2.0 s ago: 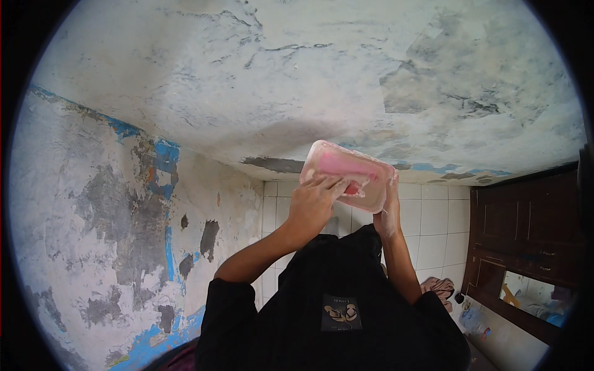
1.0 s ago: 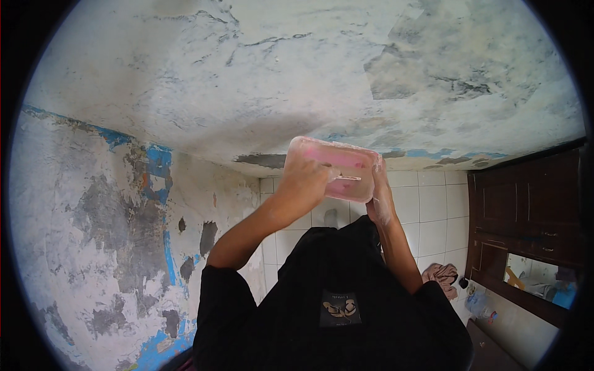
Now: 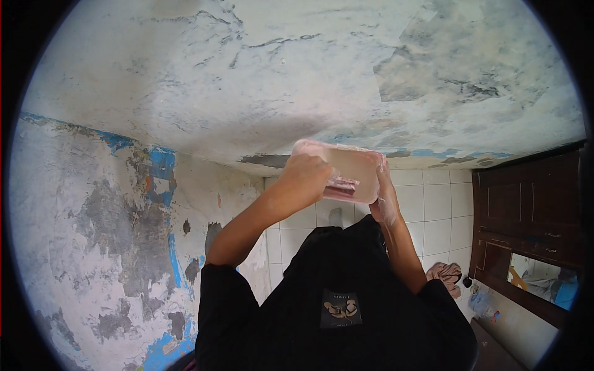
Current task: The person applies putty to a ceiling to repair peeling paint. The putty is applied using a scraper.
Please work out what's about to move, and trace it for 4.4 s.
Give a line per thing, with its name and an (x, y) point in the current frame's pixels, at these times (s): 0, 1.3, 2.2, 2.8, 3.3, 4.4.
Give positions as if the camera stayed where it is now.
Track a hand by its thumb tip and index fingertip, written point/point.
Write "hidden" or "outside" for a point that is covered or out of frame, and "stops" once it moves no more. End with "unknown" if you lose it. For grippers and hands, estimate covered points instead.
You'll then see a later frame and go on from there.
red plastic putty scraper: (340, 185) (336, 164) (347, 74) (318, 101) (400, 113) (346, 21)
pink rectangular putty tray: (338, 172) (340, 182) (403, 164) (419, 161) stops
left hand: (322, 185)/(325, 182) (314, 167)/(318, 162) (349, 98)/(359, 77) (329, 130)/(325, 103) (390, 136)/(401, 115) (358, 63)/(366, 22)
right hand: (383, 160)/(367, 152) (382, 164)/(369, 156) (439, 168)/(426, 156) (453, 163)/(441, 155) (455, 166)/(444, 158) (453, 167)/(445, 159)

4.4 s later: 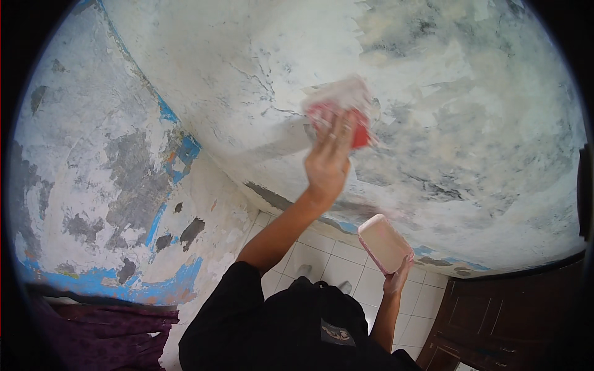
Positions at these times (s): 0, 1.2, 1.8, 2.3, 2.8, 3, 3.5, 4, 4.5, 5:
red plastic putty scraper: (340, 113) (313, 146) (364, 163) (328, 147) (321, 103) (372, 174) (340, 195) (361, 174) (331, 170) (343, 223)
pink rectangular putty tray: (385, 244) (390, 240) (383, 238) (383, 239) (378, 237) (378, 239) (385, 237) (383, 242) (387, 240) (368, 234)
left hand: (339, 144)/(349, 117) (308, 163)/(308, 155) (353, 184)/(370, 167) (326, 165)/(336, 149) (324, 138)/(325, 108) (357, 191)/(375, 177) (332, 209)/(337, 195) (355, 195)/(364, 173) (329, 185)/(337, 171) (326, 230)/(343, 218)
right hand: (410, 256)/(408, 250) (415, 252)/(412, 246) (409, 248)/(406, 243) (410, 248)/(406, 242) (405, 246)/(401, 241) (406, 249)/(403, 242) (411, 247)/(407, 241) (408, 251)/(405, 246) (412, 250)/(409, 245) (395, 242)/(392, 234)

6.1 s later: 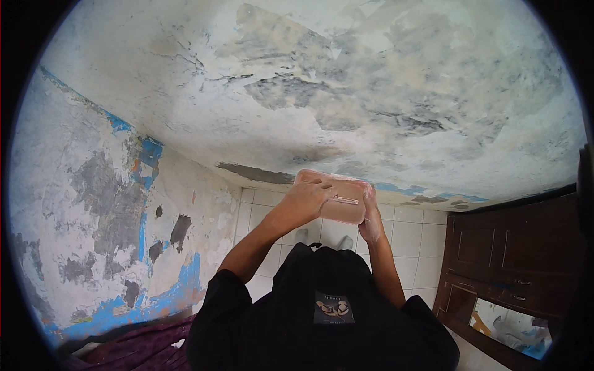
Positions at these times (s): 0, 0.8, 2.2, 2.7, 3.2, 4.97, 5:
red plastic putty scraper: (342, 199) (347, 203) (340, 199) (330, 187) (303, 43) (299, 59) (291, 47)
pink rectangular putty tray: (333, 197) (332, 192) (331, 193) (335, 184) (333, 168) (368, 196) (369, 197)
left hand: (325, 200)/(333, 195) (329, 202)/(339, 196) (320, 198)/(327, 186) (308, 194)/(324, 183) (275, 77)/(296, 42) (318, 102)/(320, 63) (308, 91)/(301, 48)
right hand: (368, 188)/(358, 183) (370, 183)/(359, 176) (370, 187)/(349, 182) (375, 181)/(358, 173) (378, 168)/(359, 159) (404, 195)/(385, 188) (405, 196)/(386, 189)

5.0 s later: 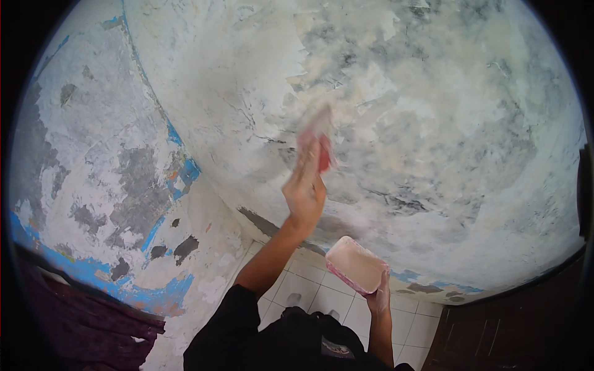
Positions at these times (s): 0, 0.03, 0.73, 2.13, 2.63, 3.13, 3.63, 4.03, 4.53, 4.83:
red plastic putty scraper: (316, 139) (312, 130) (344, 116) (314, 125) (389, 144) (347, 152) (393, 146) (374, 154) (363, 118) (376, 182)
pink rectangular putty tray: (356, 265) (357, 266) (366, 267) (368, 271) (369, 273) (364, 269) (360, 267) (369, 266) (369, 276) (381, 277)
left hand: (323, 173)/(328, 144) (318, 163)/(317, 132) (336, 144)/(346, 114) (316, 151)/(309, 120) (373, 166)/(387, 135) (335, 174)/(343, 147) (374, 168)/(396, 141) (359, 175)/(378, 150) (349, 143)/(364, 113) (356, 200)/(372, 179)
right hand: (388, 269)/(374, 262) (389, 270)/(375, 263) (396, 272)/(386, 263) (399, 277)/(388, 267) (399, 281)/(388, 271) (395, 274)/(384, 264) (391, 274)/(380, 264) (400, 273)/(390, 265) (400, 281)/(389, 271) (412, 284)/(401, 274)

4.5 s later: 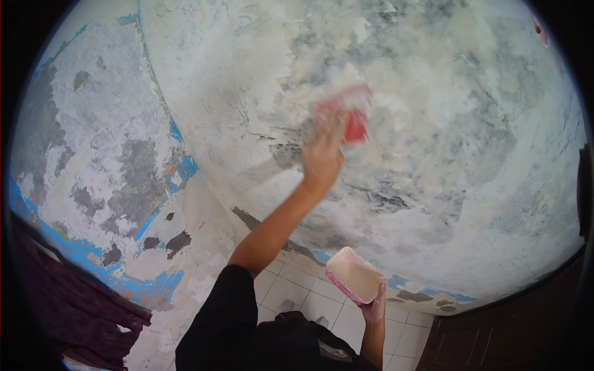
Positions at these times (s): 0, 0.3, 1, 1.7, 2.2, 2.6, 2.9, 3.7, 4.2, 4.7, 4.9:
red plastic putty scraper: (344, 115) (358, 177) (278, 113) (334, 163) (316, 128) (335, 139) (339, 184) (337, 267) (324, 255) (307, 235) (308, 230)
pink rectangular putty tray: (355, 275) (367, 278) (355, 276) (348, 274) (346, 274) (351, 272) (352, 271) (332, 270) (319, 254) (307, 242) (304, 240)
left hand: (333, 139)/(344, 110) (339, 195)/(354, 174) (283, 143)/(271, 120) (322, 185)/(332, 162) (320, 156)/(312, 129) (326, 166)/(333, 142) (325, 204)/(332, 184) (325, 269)/(329, 265) (312, 254)/(319, 252) (292, 240)/(302, 234) (296, 234)/(303, 227)
right hand: (385, 281)/(375, 272) (397, 285)/(387, 276) (385, 281)/(375, 272) (377, 277)/(369, 270) (375, 277)/(366, 272) (379, 276)/(371, 268) (379, 276)/(371, 269) (362, 267)/(354, 261) (351, 252)/(342, 247) (340, 239)/(329, 235) (337, 237)/(326, 233)

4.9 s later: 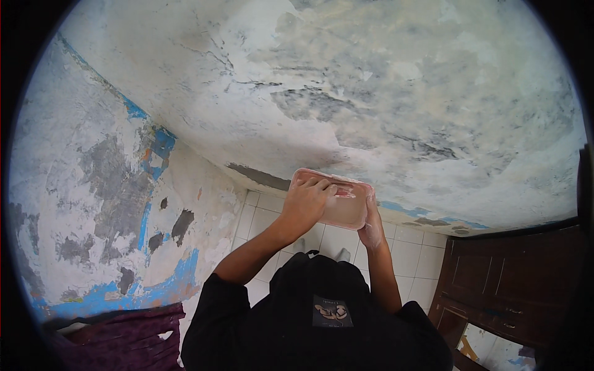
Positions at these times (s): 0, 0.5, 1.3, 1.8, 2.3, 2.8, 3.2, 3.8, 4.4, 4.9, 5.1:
red plastic putty scraper: (339, 190) (335, 188) (345, 190) (348, 181) (413, 176) (413, 170) (413, 155) (416, 160) (410, 170) (394, 201) (378, 213)
pink rectangular putty tray: (332, 198) (330, 197) (347, 197) (371, 205) (408, 223) (435, 239) (432, 235) (433, 241) (435, 246) (428, 241) (416, 239)
left hand: (326, 199)/(332, 188) (318, 196)/(328, 187) (329, 197)/(339, 188) (338, 183)/(343, 177) (403, 195)/(420, 183) (409, 185)/(423, 173) (411, 178)/(425, 160) (414, 179)/(426, 163) (410, 190)/(424, 175) (386, 216)/(399, 202) (368, 232)/(376, 215)
right hand: (372, 191)/(356, 184) (372, 190)/(356, 180) (388, 198)/(375, 188) (403, 206)/(393, 195) (434, 233)/(428, 222) (457, 254)/(451, 243) (455, 248)/(449, 237) (455, 253)/(450, 243) (457, 259)/(451, 249) (451, 252)/(446, 243) (441, 247)/(436, 238)

